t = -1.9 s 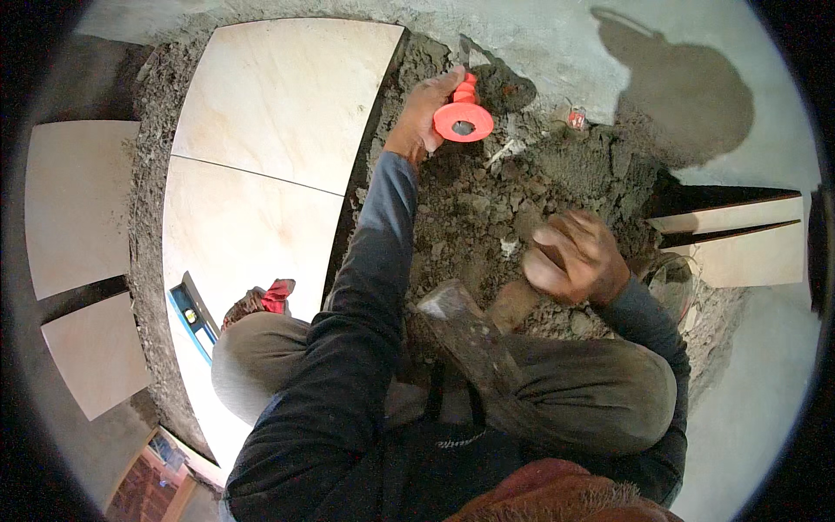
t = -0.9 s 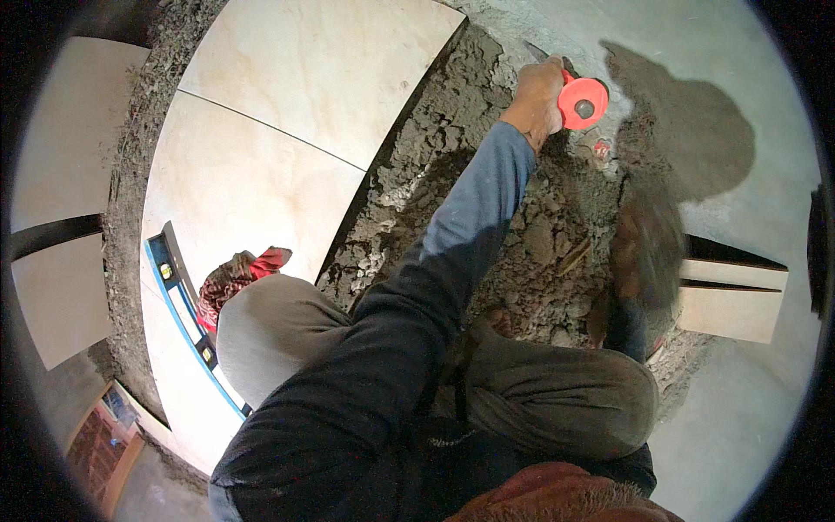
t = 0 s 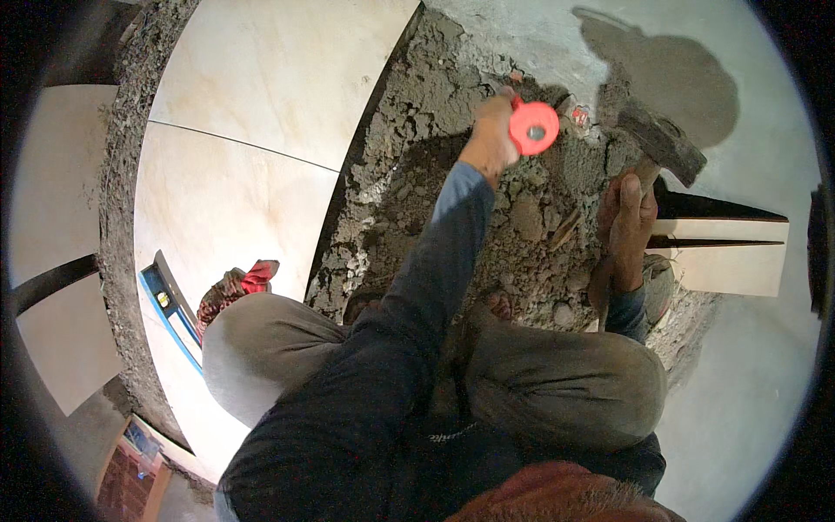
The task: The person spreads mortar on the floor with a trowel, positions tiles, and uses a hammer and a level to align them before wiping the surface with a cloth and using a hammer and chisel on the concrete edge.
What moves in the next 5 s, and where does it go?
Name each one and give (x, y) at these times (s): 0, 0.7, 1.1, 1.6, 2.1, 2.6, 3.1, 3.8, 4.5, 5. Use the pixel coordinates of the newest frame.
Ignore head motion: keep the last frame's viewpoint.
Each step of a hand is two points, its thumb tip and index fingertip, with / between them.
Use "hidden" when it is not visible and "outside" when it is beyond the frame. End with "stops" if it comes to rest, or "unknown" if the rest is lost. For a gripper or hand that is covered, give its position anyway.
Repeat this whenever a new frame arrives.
chisel with orange hand guard: (524, 120) (517, 114) (524, 102) (523, 97) (543, 81) (566, 59) (549, 66) (528, 99) (461, 90) (453, 79)
club hammer with wooden handle: (660, 144) (598, 210) (528, 170) (558, 157) (619, 159) (681, 128) (638, 123) (645, 139) (516, 225) (463, 217)
left hand: (513, 86)/(520, 98) (513, 68)/(522, 85) (518, 59)/(523, 80) (510, 50)/(514, 67) (524, 40)/(534, 59) (539, 28)/(555, 45) (515, 29)/(532, 41) (495, 56)/(510, 73) (442, 45)/(472, 63) (434, 36)/(465, 50)
right hand: (629, 187)/(615, 191) (573, 238)/(581, 219) (553, 199)/(560, 180) (564, 187)/(571, 168) (587, 175)/(591, 161) (648, 160)/(629, 175) (616, 155)/(598, 167) (616, 169)/(606, 179) (540, 244)/(548, 216) (513, 218)/(528, 195)

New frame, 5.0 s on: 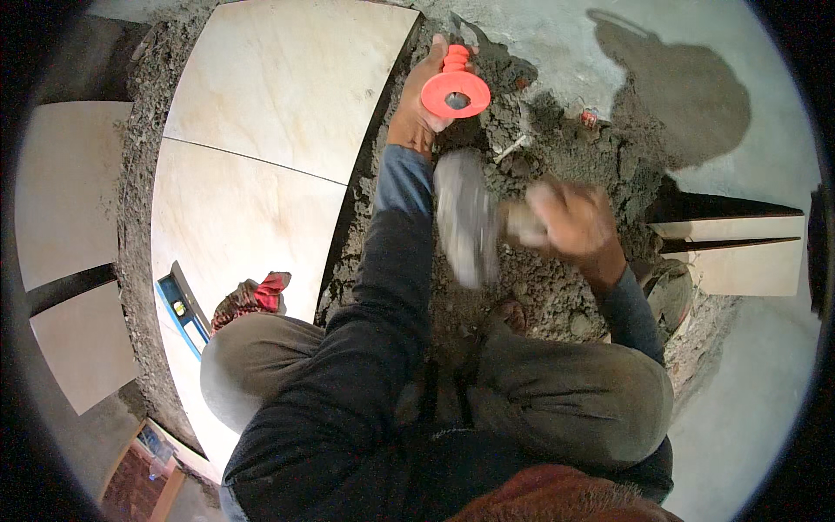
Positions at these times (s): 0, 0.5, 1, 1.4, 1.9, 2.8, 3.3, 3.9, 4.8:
chisel with orange hand guard: (455, 80) (458, 80) (462, 93) (473, 80) (467, 82) (531, 48) (527, 126) (526, 119) (511, 115)
club hammer with wooden handle: (468, 219) (478, 237) (472, 303) (481, 208) (475, 249) (689, 137) (609, 132) (605, 202) (492, 378)
left hand: (431, 38)/(464, 50) (435, 47)/(466, 59) (438, 52)/(480, 63) (447, 41)/(490, 53) (441, 42)/(481, 53) (478, 20)/(505, 30) (501, 92)/(520, 110) (507, 75)/(533, 93) (498, 70)/(514, 87)
right hand: (520, 219)/(534, 194) (513, 248)/(544, 212) (529, 282)/(549, 247) (531, 221)/(547, 198) (538, 221)/(545, 195) (650, 165)/(623, 149) (610, 167)/(593, 185) (597, 233)/(602, 211) (549, 303)/(549, 283)

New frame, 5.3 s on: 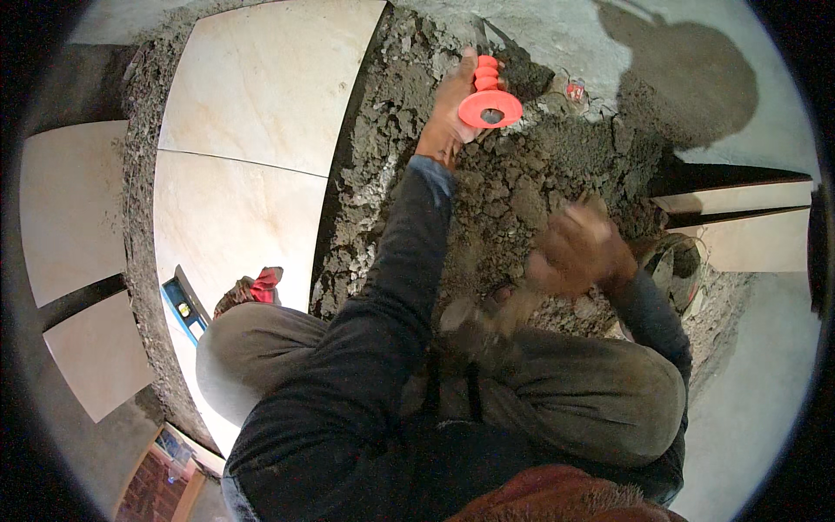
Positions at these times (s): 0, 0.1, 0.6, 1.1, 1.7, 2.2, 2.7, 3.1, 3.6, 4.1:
chisel with orange hand guard: (488, 90) (489, 86) (496, 86) (517, 67) (539, 146) (573, 150) (592, 143) (596, 137) (604, 136) (615, 129)
club hammer with wooden handle: (480, 342) (500, 151) (520, 139) (579, 129) (632, 191) (554, 243) (556, 301) (582, 241) (608, 305) (680, 332)
left hand: (465, 49)/(488, 64) (464, 43)/(489, 57) (471, 46)/(493, 64) (480, 34)/(504, 44) (522, 105)/(540, 121) (570, 108)/(587, 131) (587, 98)/(602, 116) (583, 97)/(602, 113) (592, 93)/(604, 114) (597, 92)/(611, 106)
right hand: (543, 257)/(536, 229) (557, 189)/(559, 161) (548, 172)/(563, 150) (578, 172)/(580, 154) (612, 224)/(611, 209) (574, 276)/(589, 239) (596, 295)/(616, 270) (615, 260)/(632, 238) (624, 270)/(638, 252) (631, 221)/(643, 197)

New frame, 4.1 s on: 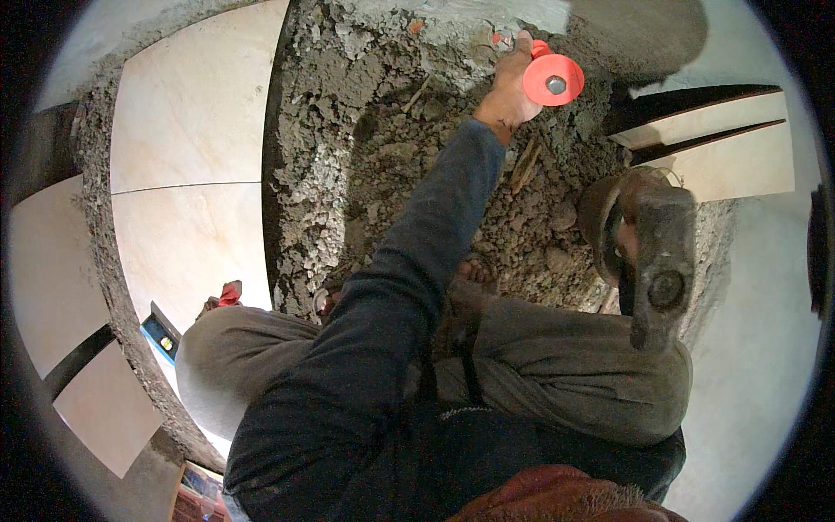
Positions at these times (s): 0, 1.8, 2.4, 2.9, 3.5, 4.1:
chisel with orange hand guard: (548, 70) (598, 68) (609, 54) (594, 61) (549, 91) (546, 85)
club hammer with wooden handle: (661, 268) (632, 118) (666, 112) (653, 107) (613, 179) (574, 181)
left hand: (520, 37)/(538, 48) (564, 37)/(585, 48) (569, 23)/(588, 38) (571, 32)/(582, 49) (533, 50)/(548, 69) (528, 48)/(550, 67)
right hand: (580, 158)/(588, 131) (611, 162)/(613, 154) (625, 137)/(624, 138) (613, 126)/(611, 137) (598, 180)/(610, 170) (592, 169)/(605, 170)

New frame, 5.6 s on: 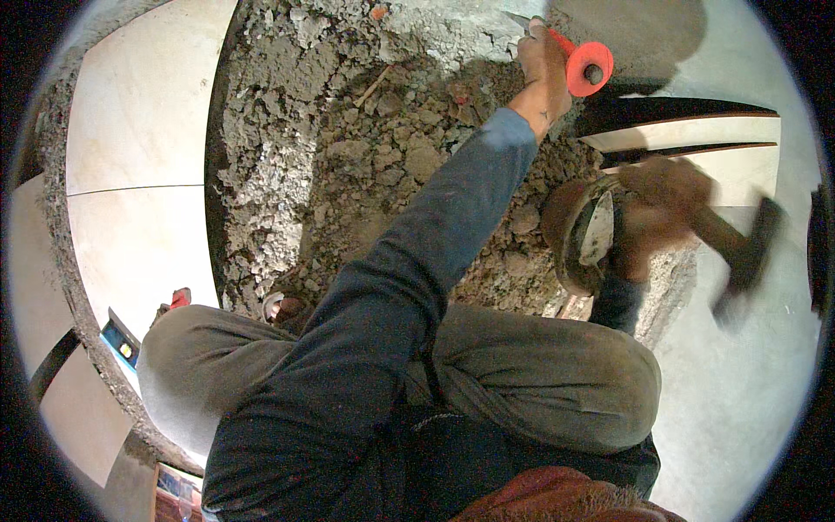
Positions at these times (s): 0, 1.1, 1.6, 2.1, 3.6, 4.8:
chisel with orange hand guard: (577, 59) (515, 72) (510, 60) (553, 28) (555, 80) (502, 132)
club hammer with wooden handle: (746, 261) (697, 225) (652, 220) (775, 258) (707, 149) (658, 126)
left hand: (533, 21)/(557, 43) (482, 20)/(507, 41) (477, 16)/(500, 36) outside (535, 31)/(545, 48) (503, 89)/(487, 85)
right hand: (672, 171)/(663, 182) (615, 196)/(606, 201) (631, 168)/(611, 169) (663, 158)/(666, 159) (670, 183)/(643, 160) (633, 155)/(605, 157)

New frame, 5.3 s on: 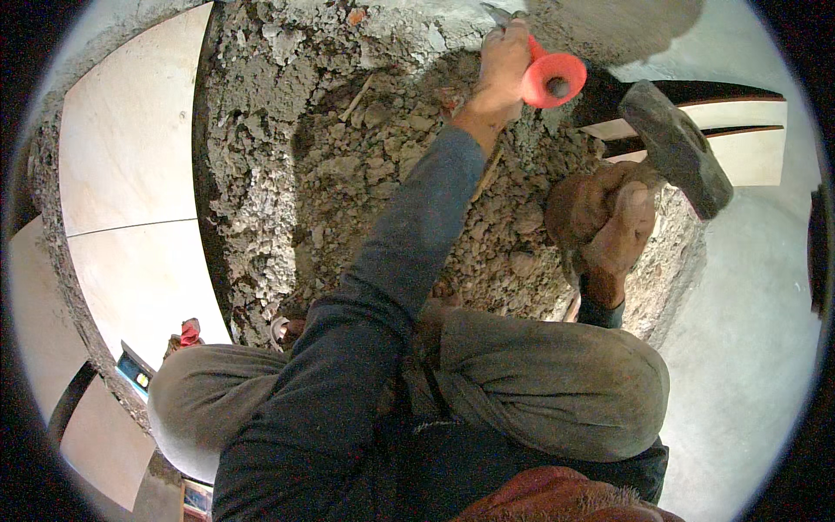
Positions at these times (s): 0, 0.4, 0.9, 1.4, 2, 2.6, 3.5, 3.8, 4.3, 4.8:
chisel with orange hand guard: (544, 68) (560, 43) (545, 52) (529, 130) (548, 98) (569, 74) (552, 57) (529, 147) (520, 100) (532, 93)
club hammer with wooden handle: (675, 149) (784, 257) (700, 134) (620, 135) (634, 288) (595, 145) (597, 124) (625, 166) (612, 174) (647, 269)
left hand: (539, 48)/(527, 41) (534, 15)/(541, 27) (519, 16)/(529, 30) (523, 87)/(527, 106) (542, 45)/(547, 67) (565, 45)/(565, 59) (556, 45)/(547, 42) (523, 98)/(527, 117) (517, 53)/(529, 62) (519, 36)/(526, 53)
right hand: (639, 189)/(613, 173) (743, 254)/(705, 215) (660, 161)/(629, 156) (588, 167)/(585, 174) (563, 201)/(564, 197) (556, 161)/(556, 156) (559, 142)/(563, 156) (566, 174)/(571, 186) (556, 174)/(555, 185) (586, 212)/(573, 230)

